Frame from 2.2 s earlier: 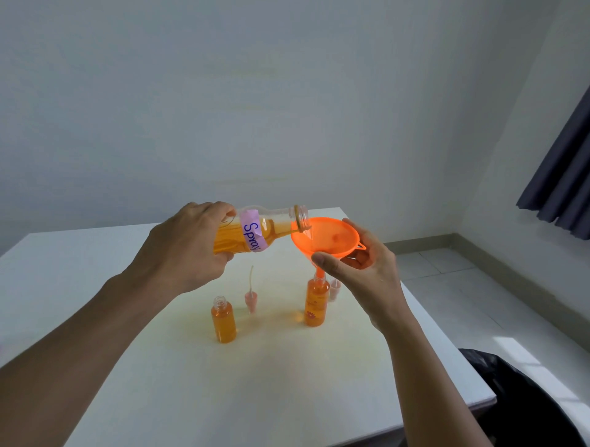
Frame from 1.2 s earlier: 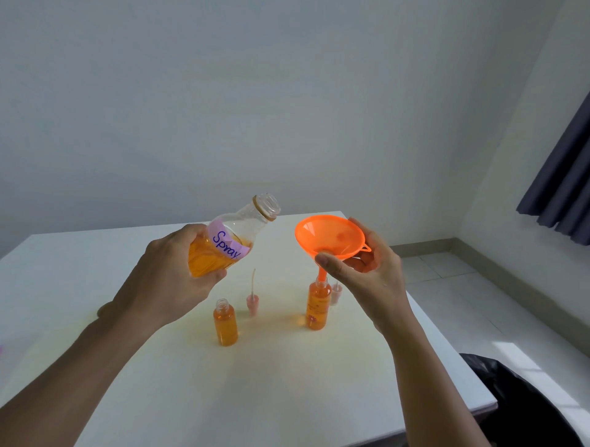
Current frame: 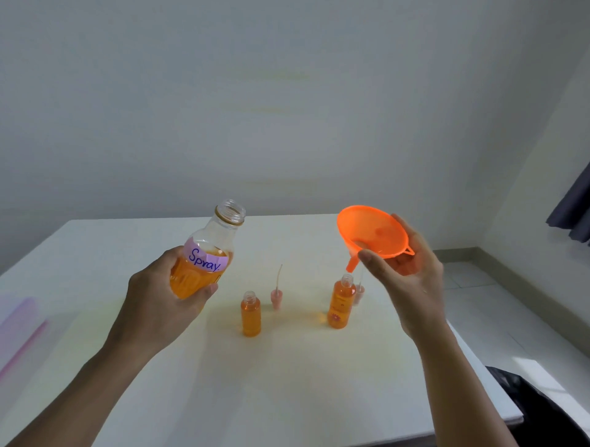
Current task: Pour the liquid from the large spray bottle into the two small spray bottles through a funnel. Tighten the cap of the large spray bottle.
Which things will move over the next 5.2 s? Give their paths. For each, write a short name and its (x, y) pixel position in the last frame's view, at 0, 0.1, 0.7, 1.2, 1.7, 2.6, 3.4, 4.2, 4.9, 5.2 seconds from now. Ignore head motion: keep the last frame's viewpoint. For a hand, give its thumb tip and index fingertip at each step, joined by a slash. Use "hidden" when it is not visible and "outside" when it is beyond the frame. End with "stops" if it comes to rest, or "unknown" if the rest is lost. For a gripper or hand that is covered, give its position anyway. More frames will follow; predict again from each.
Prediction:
large bottle labeled Spray: (203, 261) (197, 262) (80, 257) (84, 256) (83, 259) (88, 260) stops
orange plastic funnel: (371, 236) (375, 226) (156, 240) (151, 249) (152, 249) (158, 252) stops
gold screw cap: hidden hidden (142, 297) (142, 297) (142, 297) (152, 241) (64, 205) (60, 208) stops
left hand: (219, 284)/(195, 247) (210, 284)/(186, 251) (103, 270)/(71, 256) (106, 264)/(70, 251) (107, 270)/(69, 252) (108, 286)/(82, 272) (107, 283)/(84, 272) (107, 282)/(87, 275) (109, 284)/(90, 278) (112, 287)/(94, 280)
right hand: (356, 255)/(392, 217) (357, 247)/(393, 207) (123, 226)/(180, 208) (120, 236)/(169, 225) (117, 251)/(168, 232) (121, 243)/(124, 235) (82, 203)/(40, 204) (51, 215)/(57, 209) (37, 213)/(95, 213) (35, 204)/(85, 215)

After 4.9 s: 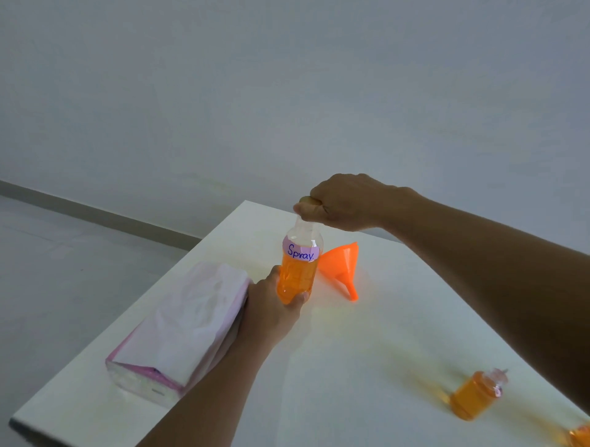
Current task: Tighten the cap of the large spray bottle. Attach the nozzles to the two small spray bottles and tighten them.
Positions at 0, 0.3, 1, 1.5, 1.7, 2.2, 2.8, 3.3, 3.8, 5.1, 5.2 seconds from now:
short plain small spray bottle: (475, 395) (475, 395) (475, 395) (481, 394) (475, 388) (444, 382) (440, 380) (458, 396) (455, 396) (475, 414) (474, 414)
pink spray nozzle with tube: (500, 376) (500, 376) (500, 376) (504, 381) (508, 386) (572, 375) (571, 374) (504, 388) (505, 387) (532, 392) (537, 395)
left hand: (310, 287)/(287, 272) (314, 291)/(291, 276) (402, 391)/(415, 369) (525, 414)/(497, 375) (516, 407)/(495, 375) (483, 401)/(451, 355) (483, 407)/(463, 361) (501, 419)/(486, 380) (496, 417)/(479, 379) (521, 433)/(503, 400) (516, 430)/(502, 400)
right hand: (295, 204)/(330, 215) (295, 195)/(335, 219) outside/(558, 334) (495, 378)/(502, 374) (498, 372)/(502, 387) (570, 367)/(544, 366) (567, 374)/(552, 365) (520, 390)/(494, 382) (524, 384)/(495, 375) (498, 398)/(510, 392) (512, 412)/(505, 376)

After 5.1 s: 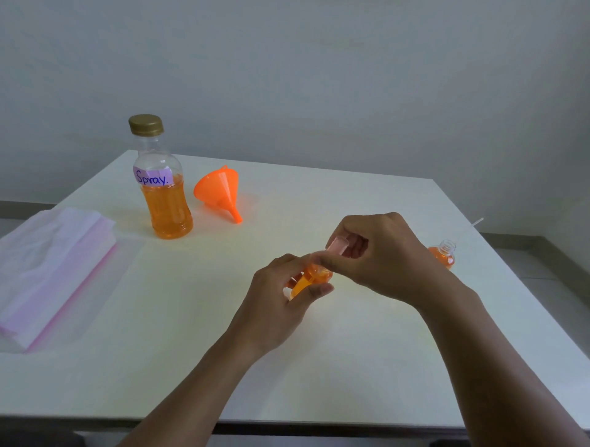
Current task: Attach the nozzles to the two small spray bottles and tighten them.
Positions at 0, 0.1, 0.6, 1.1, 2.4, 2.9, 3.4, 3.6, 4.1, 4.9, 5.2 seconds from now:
short plain small spray bottle: (310, 280) (309, 281) (301, 274) (308, 280) (299, 263) stops
taller patterned small spray bottle: (441, 257) (441, 257) (441, 257) (441, 257) (441, 257) (441, 257) (440, 270) (432, 274) (395, 283) (398, 292) (400, 297)
pink spray nozzle with tube: (337, 247) (337, 247) (332, 251) (340, 259) (302, 242) stops
pale pink spray nozzle with tube: hidden hidden hidden hidden hidden (456, 268) (459, 256) (503, 243) (537, 245) (430, 270) (442, 265)
small clear nozzle cover: hidden hidden (341, 242) (351, 252) (304, 231) stops
left hand: (331, 281)/(329, 263) (330, 281)/(327, 263) (325, 278)/(320, 260) (328, 288)/(322, 265) (318, 266)/(299, 246) (345, 291)/(331, 281) (450, 288)/(432, 261) (440, 287)/(425, 263) (404, 297)/(388, 263) (408, 303)/(397, 269) (412, 306)/(397, 269)
right hand: (314, 259)/(330, 254) (315, 265)/(327, 243) (325, 264)/(323, 229) (327, 259)/(340, 266) (370, 241)/(376, 210) (506, 264)/(503, 255) (447, 254)/(454, 257) (491, 239)/(485, 241) (518, 246)/(516, 234) (427, 275)/(422, 264) (413, 261)/(426, 263)

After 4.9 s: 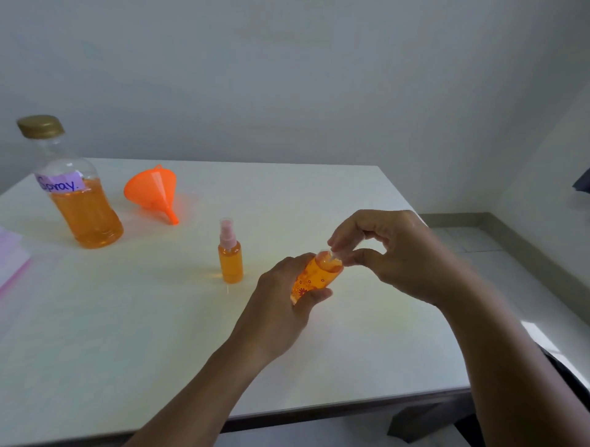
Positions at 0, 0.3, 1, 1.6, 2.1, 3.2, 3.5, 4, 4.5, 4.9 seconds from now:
taller patterned small spray bottle: (316, 276) (319, 280) (312, 280) (312, 277) (319, 274) (305, 266) (307, 269) (318, 283) (311, 274) (307, 269)
pale pink spray nozzle with tube: (339, 251) (348, 244) (339, 244) (339, 244) (338, 235) (333, 237) (336, 242) (322, 235) (317, 238) (310, 239)
small clear nozzle cover: hidden hidden (349, 235) (346, 236) (345, 226) (341, 228) (355, 224) (381, 241) (391, 267) (386, 263)
left hand: (331, 286)/(322, 253) (334, 288)/(322, 253) (329, 290)/(320, 259) (331, 289)/(323, 263) (330, 282)/(327, 258) (323, 277)/(309, 248) (324, 276)/(314, 251) (332, 277)/(315, 231) (332, 265)/(318, 215) (322, 262)/(313, 216)
right hand: (344, 256)/(335, 246) (322, 244)/(344, 245) (327, 253)/(329, 225) (341, 252)/(333, 220) (341, 243)/(327, 221) (328, 239)/(330, 238) (347, 228)/(344, 235) (374, 249)/(369, 237) (388, 269)/(382, 257) (380, 265)/(376, 252)

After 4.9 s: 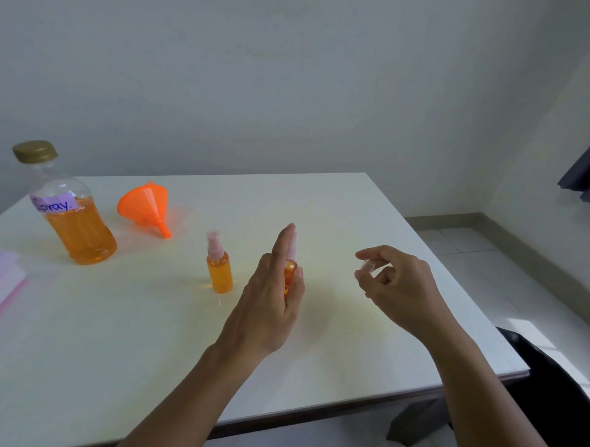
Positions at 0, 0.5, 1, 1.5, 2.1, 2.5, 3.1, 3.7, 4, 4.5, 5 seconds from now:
short plain small spray bottle: (219, 273) (219, 273) (219, 273) (219, 273) (219, 273) (219, 273) (219, 273) (218, 273) (217, 279) (254, 278) (247, 277)
taller patterned small spray bottle: (289, 276) (289, 248) (284, 260) (273, 292) (231, 303) (88, 295) (27, 285) (55, 275) stops
pink spray nozzle with tube: (215, 247) (215, 247) (215, 247) (215, 247) (215, 247) (215, 247) (215, 247) (218, 244) (227, 251) (269, 259) (265, 262)
pale pink spray nozzle with tube: (291, 247) (290, 243) (289, 240) (286, 263) (240, 277) (68, 254) (4, 254) (29, 241) stops
small clear nozzle cover: (367, 267) (373, 254) (370, 253) (319, 240) (248, 268) (66, 242) (3, 243) (22, 232) stops
small clear nozzle cover: (213, 237) (213, 237) (213, 237) (213, 237) (213, 237) (213, 237) (213, 237) (217, 236) (229, 243) (276, 251) (272, 255)
left hand: (305, 269)/(294, 225) (302, 233)/(301, 201) (291, 247)/(290, 223) (299, 289)/(283, 279) (253, 299)/(242, 281) (96, 263)/(90, 263) (48, 258)/(33, 265) (69, 274)/outside (214, 296)/(192, 258) (264, 283)/(267, 264) (258, 284)/(260, 270)
right hand: (362, 269)/(358, 257) (365, 258)/(367, 238) (364, 258)/(364, 240) (312, 250)/(312, 232) (248, 270)/(239, 254) (256, 236)/(244, 225) (201, 240)/(211, 224) (209, 238)/(214, 243) (218, 247)/(222, 247) (261, 259)/(266, 263) (264, 256)/(261, 262)

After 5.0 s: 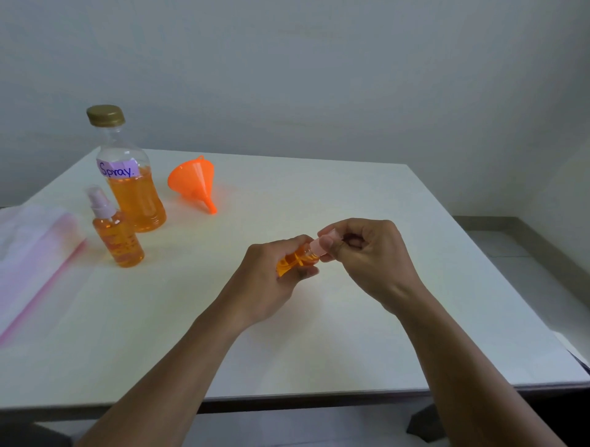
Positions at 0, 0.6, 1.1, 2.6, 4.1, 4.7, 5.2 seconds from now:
short plain small spray bottle: (296, 259) (290, 261) (285, 267) hidden (281, 268) (264, 270) (128, 265)
pink spray nozzle with tube: (320, 245) (313, 245) (302, 241) (297, 231) (306, 247) (284, 252) (113, 230)
small clear nozzle cover: (330, 239) (323, 239) (354, 221) (382, 239) (330, 233) (291, 244) (109, 218)
left hand: (316, 266)/(318, 252) (307, 267)/(308, 256) (299, 263)/(301, 228) (303, 239)/(308, 220) (318, 274)/(302, 252) (291, 269)/(279, 254) (128, 246)/(123, 238)
right hand: (324, 238)/(321, 244) (320, 242)/(312, 248) (348, 227)/(344, 230) (374, 242)/(373, 236) (325, 240)/(327, 224) (294, 246)/(286, 229) (311, 282)/(294, 275)

